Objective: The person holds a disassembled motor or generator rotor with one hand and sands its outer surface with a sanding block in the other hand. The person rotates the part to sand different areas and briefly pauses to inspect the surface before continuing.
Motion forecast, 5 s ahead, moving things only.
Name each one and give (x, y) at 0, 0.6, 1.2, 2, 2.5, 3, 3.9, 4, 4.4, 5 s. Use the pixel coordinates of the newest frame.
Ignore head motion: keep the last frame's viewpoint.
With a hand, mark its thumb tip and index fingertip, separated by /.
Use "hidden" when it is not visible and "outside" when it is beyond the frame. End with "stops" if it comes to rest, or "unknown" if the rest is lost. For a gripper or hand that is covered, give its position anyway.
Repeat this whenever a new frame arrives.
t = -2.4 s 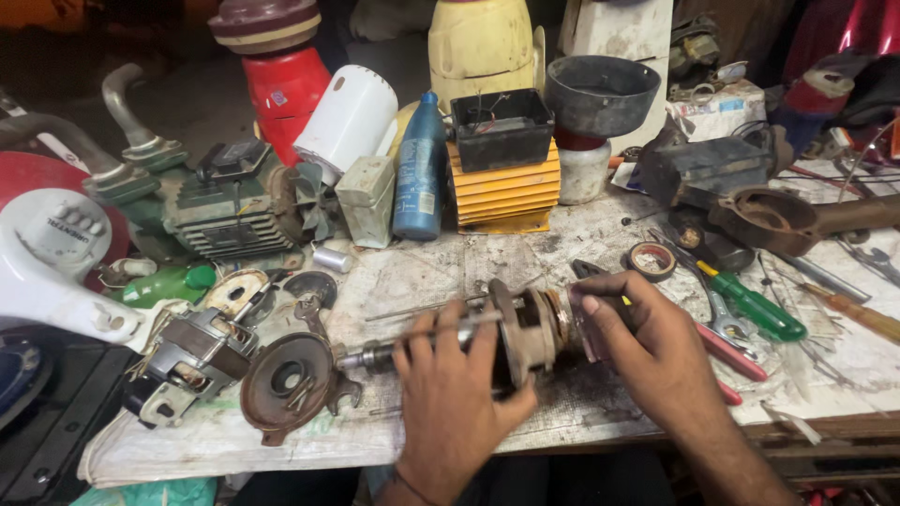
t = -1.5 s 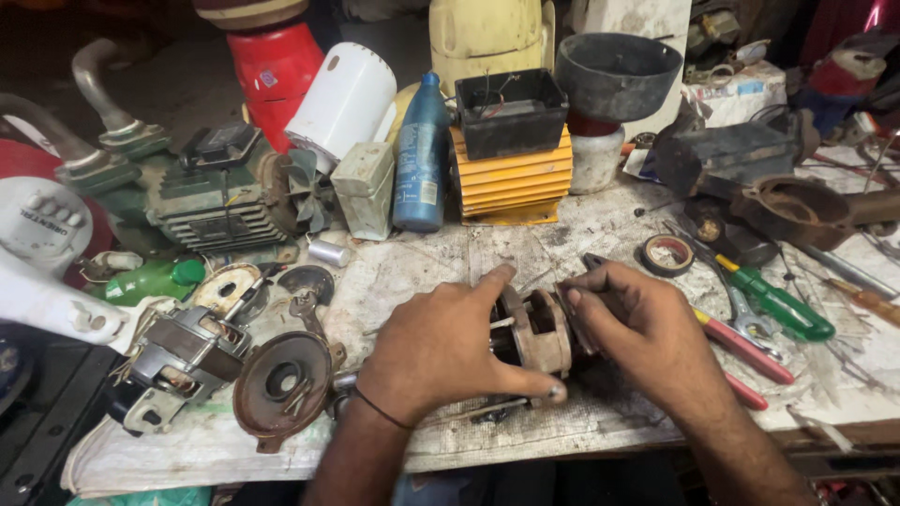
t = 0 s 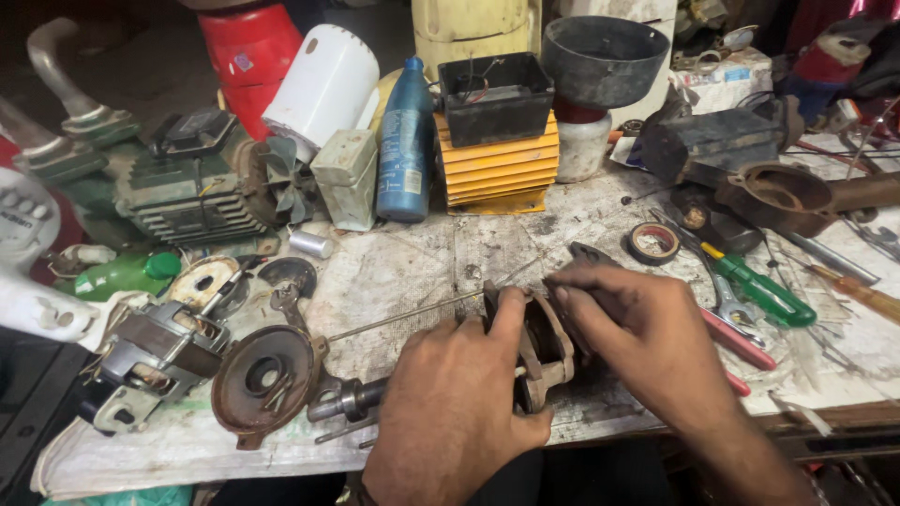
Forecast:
metal motor rotor with rusty bracket and brass impeller: (532, 351) (533, 352) (526, 343) (516, 337) stops
folded reddish-brown sandpaper: (570, 320) (571, 323) (569, 320) hidden hidden (577, 352) (631, 338) (621, 329) (564, 271) (554, 261)
left hand: (540, 414)/(514, 286) (537, 419)/(507, 312) (535, 409)/(492, 300) (520, 392)/(491, 300) (523, 389)/(490, 295) (524, 393)/(488, 302) (521, 392)/(488, 282) (523, 394)/(485, 279) (520, 395)/(488, 296) (521, 390)/(487, 282)
right hand: (570, 306)/(558, 290) (569, 300)/(564, 282) (571, 310)/(560, 286) (558, 295)/(552, 280) (562, 299)/(558, 271) (570, 339)/(566, 299) (627, 341)/(643, 282) (618, 338)/(635, 271) (558, 278)/(567, 226) (539, 272)/(542, 225)

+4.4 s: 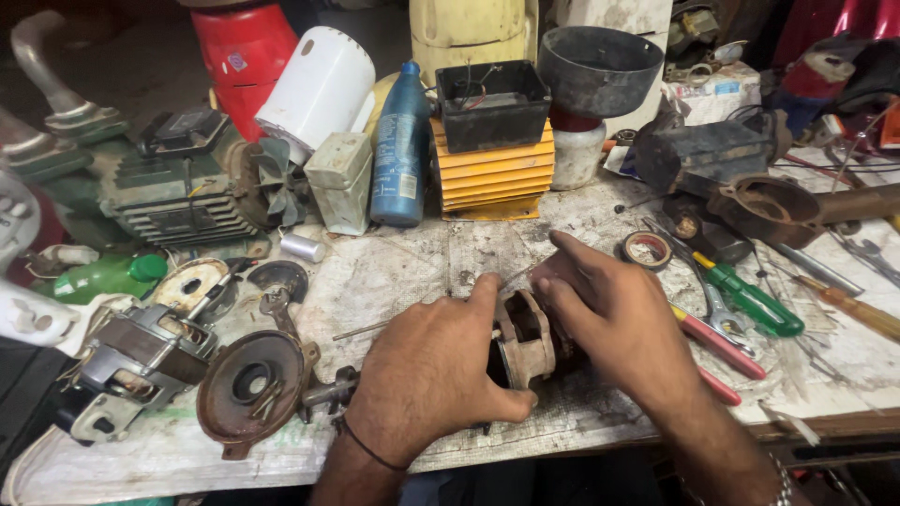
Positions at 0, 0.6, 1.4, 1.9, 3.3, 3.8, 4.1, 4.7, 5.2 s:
metal motor rotor with rusty bracket and brass impeller: (509, 344) (510, 343) (509, 341) (509, 341) (513, 344) (510, 342) (510, 343) (509, 353) (521, 380)
folded reddish-brown sandpaper: (557, 278) (548, 268) (555, 275) (547, 267) (558, 292) (551, 277) (631, 328) (597, 303) (586, 285)
left hand: (513, 403)/(481, 302) (514, 398)/(481, 288) (519, 400)/(478, 303) (516, 398)/(478, 295) (523, 402)/(483, 294) (518, 402)/(477, 283) (518, 400)/(474, 298) (530, 419)/(487, 286) (503, 400)/(503, 337)
right hand: (551, 285)/(560, 234) (532, 278)/(536, 232) (527, 279)/(534, 238) (538, 278)/(543, 243) (540, 289)/(539, 242) (531, 272)/(537, 228) (622, 333)/(629, 271) (580, 340)/(568, 275) (573, 407)/(549, 337)

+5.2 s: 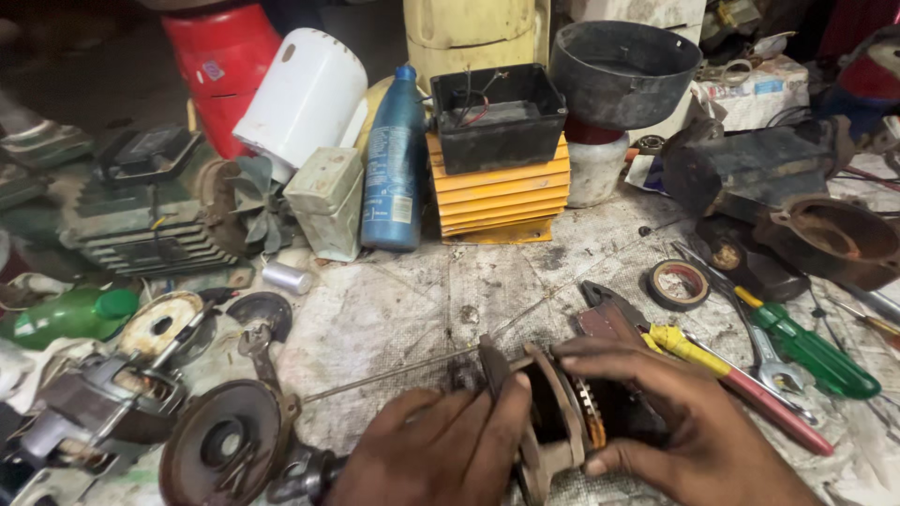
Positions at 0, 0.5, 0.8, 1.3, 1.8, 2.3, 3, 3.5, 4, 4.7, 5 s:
metal motor rotor with rusty bracket and brass impeller: (532, 426) (535, 429) (536, 425) (519, 411) (507, 400) (506, 400) (488, 387) (487, 393) (470, 396) stops
folded reddish-brown sandpaper: (607, 327) (607, 327) (607, 327) hidden hidden hidden (611, 328) (629, 324) (636, 356) (555, 368) (558, 371)
left hand: (511, 453)/(511, 381) (513, 470)/(513, 412) (517, 453)/(513, 397) (527, 491)/(488, 347) (457, 461)/(460, 324) (462, 446)/(456, 313) (452, 426)/(419, 311) (533, 450)/(457, 300) (494, 455)/(456, 325) (488, 454)/(453, 319) (501, 458)/(453, 321)
right hand: (591, 457)/(563, 373) (593, 483)/(574, 375) (612, 468)/(588, 330) (595, 437)/(577, 314) (586, 348)/(578, 287) (588, 389)/(566, 304) (592, 359)/(625, 314) (650, 326)/(616, 295) (665, 339)/(598, 311) (549, 388)/(545, 339) (550, 408)/(549, 339)

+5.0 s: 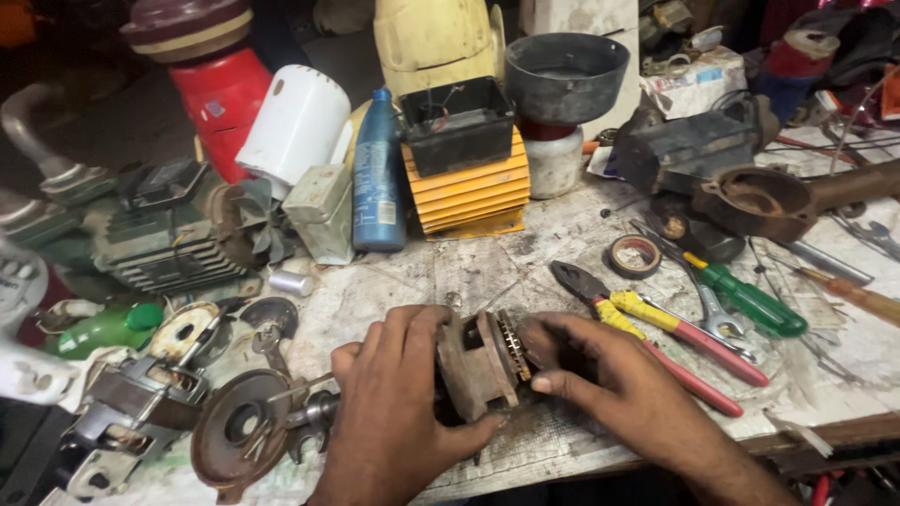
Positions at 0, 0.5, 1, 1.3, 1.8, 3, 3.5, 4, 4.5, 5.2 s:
metal motor rotor with rusty bracket and brass impeller: (460, 370) (440, 361) stops
folded reddish-brown sandpaper: (540, 346) (581, 364) (580, 372) (568, 376) (560, 367) (568, 413) (584, 410) (570, 406) (579, 375) (578, 400)
left hand: (495, 430)/(443, 310) (578, 415)/(533, 338) (578, 413)/(552, 362) (562, 409)/(543, 378) (553, 390)/(521, 368) (569, 468)/(570, 395) (545, 447)/(554, 370) (529, 423)/(546, 346) (567, 417)/(557, 346) (534, 418)/(516, 412)
right hand: (538, 382)/(535, 321) (593, 386)/(562, 347) (586, 395)/(564, 358) (576, 404)/(558, 367) (573, 404)/(554, 340) (607, 364)/(591, 349) (605, 393)/(601, 367) (584, 454)/(567, 374) (614, 391)/(593, 349) (594, 413)/(591, 387)

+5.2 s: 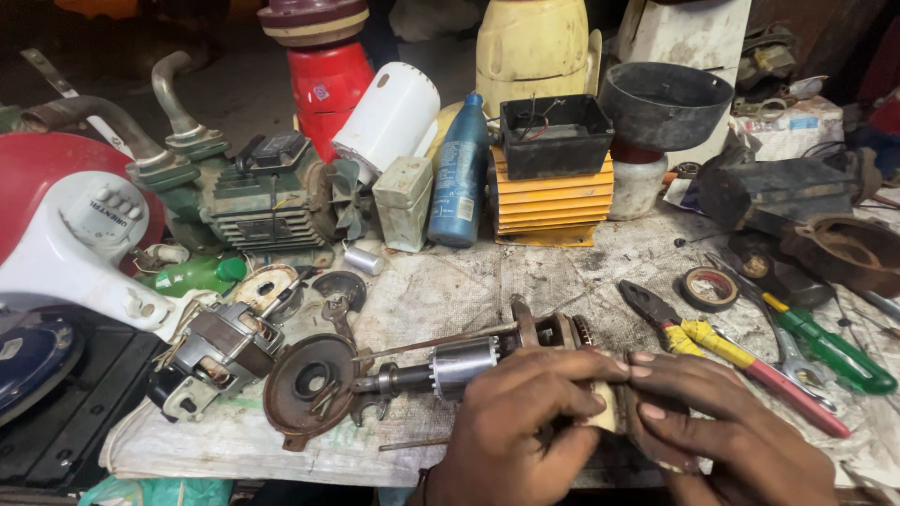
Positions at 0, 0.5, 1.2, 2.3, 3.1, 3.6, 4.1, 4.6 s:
folded reddish-brown sandpaper: (633, 416) (631, 423) (602, 381) (647, 390) (613, 386) (589, 380) (625, 369) (599, 382)
left hand: (587, 425)/(574, 414) (587, 416)/(607, 398) (585, 404)/(569, 350) (606, 408)/(606, 386) (595, 389)/(569, 384) (597, 384)/(562, 381) (613, 395)/(604, 382) (563, 368)/(569, 359)
right hand: (642, 435)/(647, 407) (633, 447)/(685, 389) (666, 431)/(666, 406) (680, 418)/(678, 388) (645, 405)/(698, 373) (624, 435)/(631, 384) (634, 421)/(637, 381) (641, 418)/(644, 352)

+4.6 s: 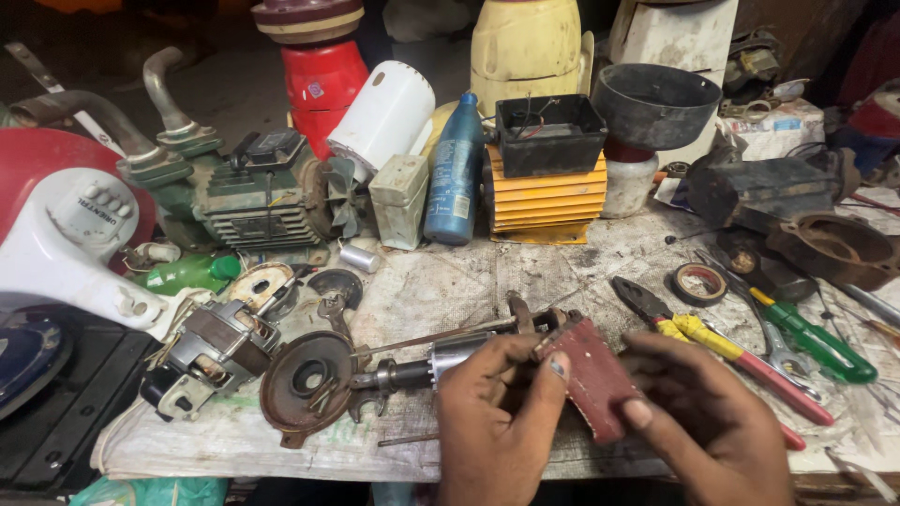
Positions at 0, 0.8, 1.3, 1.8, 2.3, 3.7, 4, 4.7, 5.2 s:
folded reddish-brown sandpaper: (593, 377) (625, 379) (624, 377) (599, 375) (603, 391) (609, 366) (610, 365) (616, 369) (651, 392)
left hand: (559, 363)/(565, 354) (569, 389)/(589, 365) (575, 389)/(598, 350) (597, 393)/(599, 347) (598, 415)/(603, 373) (572, 384)/(597, 334) (586, 390)/(597, 334) (578, 388)/(597, 334) (631, 425)/(609, 366)
right hand: (634, 411)/(636, 347) (628, 413)/(635, 343) (632, 410)/(641, 329) (615, 406)/(616, 343) (619, 420)/(622, 354) (632, 397)/(628, 334) (632, 399)/(631, 336) (643, 386)/(632, 341) (664, 424)/(660, 338)

